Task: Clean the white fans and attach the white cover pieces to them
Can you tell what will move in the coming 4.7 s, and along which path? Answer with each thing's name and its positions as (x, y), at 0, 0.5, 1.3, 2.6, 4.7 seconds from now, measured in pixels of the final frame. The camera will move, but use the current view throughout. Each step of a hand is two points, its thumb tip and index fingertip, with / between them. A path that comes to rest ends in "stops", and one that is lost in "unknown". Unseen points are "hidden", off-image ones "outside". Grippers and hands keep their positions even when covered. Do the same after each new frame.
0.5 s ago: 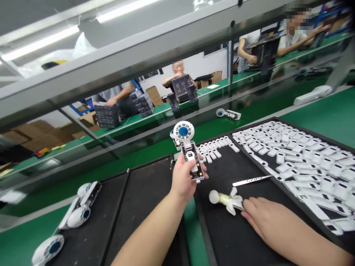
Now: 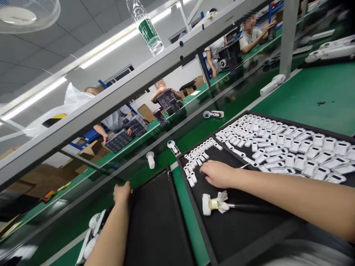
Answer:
white handheld fan: outside outside (172, 194) (161, 191) (159, 196)
cloth-wrapped mallet: (216, 204) (216, 204) (216, 204) (204, 195) (202, 197)
white cover piece: hidden (201, 184) (195, 208) (180, 199) (184, 204)
left hand: (126, 185)/(116, 189) outside (190, 218)/(177, 196) (190, 211)/(180, 192) (199, 217)/(185, 200)
right hand: (208, 177)/(203, 176) (204, 179)/(199, 183) (195, 205)/(195, 201) (216, 206)/(224, 215) (221, 212)/(229, 220)

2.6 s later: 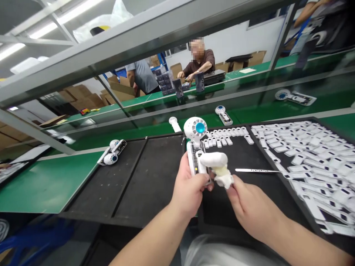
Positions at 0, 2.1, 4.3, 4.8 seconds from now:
white handheld fan: (195, 145) (197, 148) (139, 120) (139, 120)
white handheld fan: (108, 158) (108, 158) (107, 151) (147, 150)
cloth-wrapped mallet: (220, 171) (225, 172) (241, 187) (241, 187)
white cover piece: hidden hidden (204, 159) (217, 153)
left hand: (210, 177)/(201, 156) (216, 186)/(204, 166) (120, 156)/(112, 153) unknown
right hand: (233, 187)/(234, 197) (243, 195)/(243, 204) (210, 159)/(200, 158) (224, 154)/(216, 150)

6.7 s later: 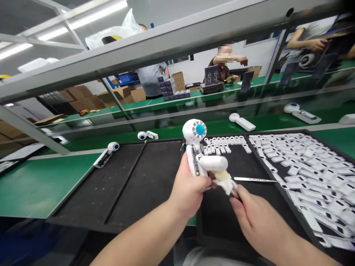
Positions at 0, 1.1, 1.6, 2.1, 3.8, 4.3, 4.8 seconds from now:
white handheld fan: (195, 146) (206, 110) stops
white handheld fan: (106, 154) (106, 154) hidden hidden (207, 143) (209, 143) (210, 144)
cloth-wrapped mallet: (221, 175) (217, 195) (217, 195) (217, 195) hidden (244, 175) (267, 173)
white cover piece: hidden hidden (228, 148) (229, 165) (209, 152) (209, 152) (212, 155)
left hand: (210, 181)/(202, 156) (173, 123)/(174, 122) unknown
right hand: (244, 198)/(242, 208) (239, 182)/(239, 188) (223, 155)/(225, 152) (238, 165)/(230, 163) unknown

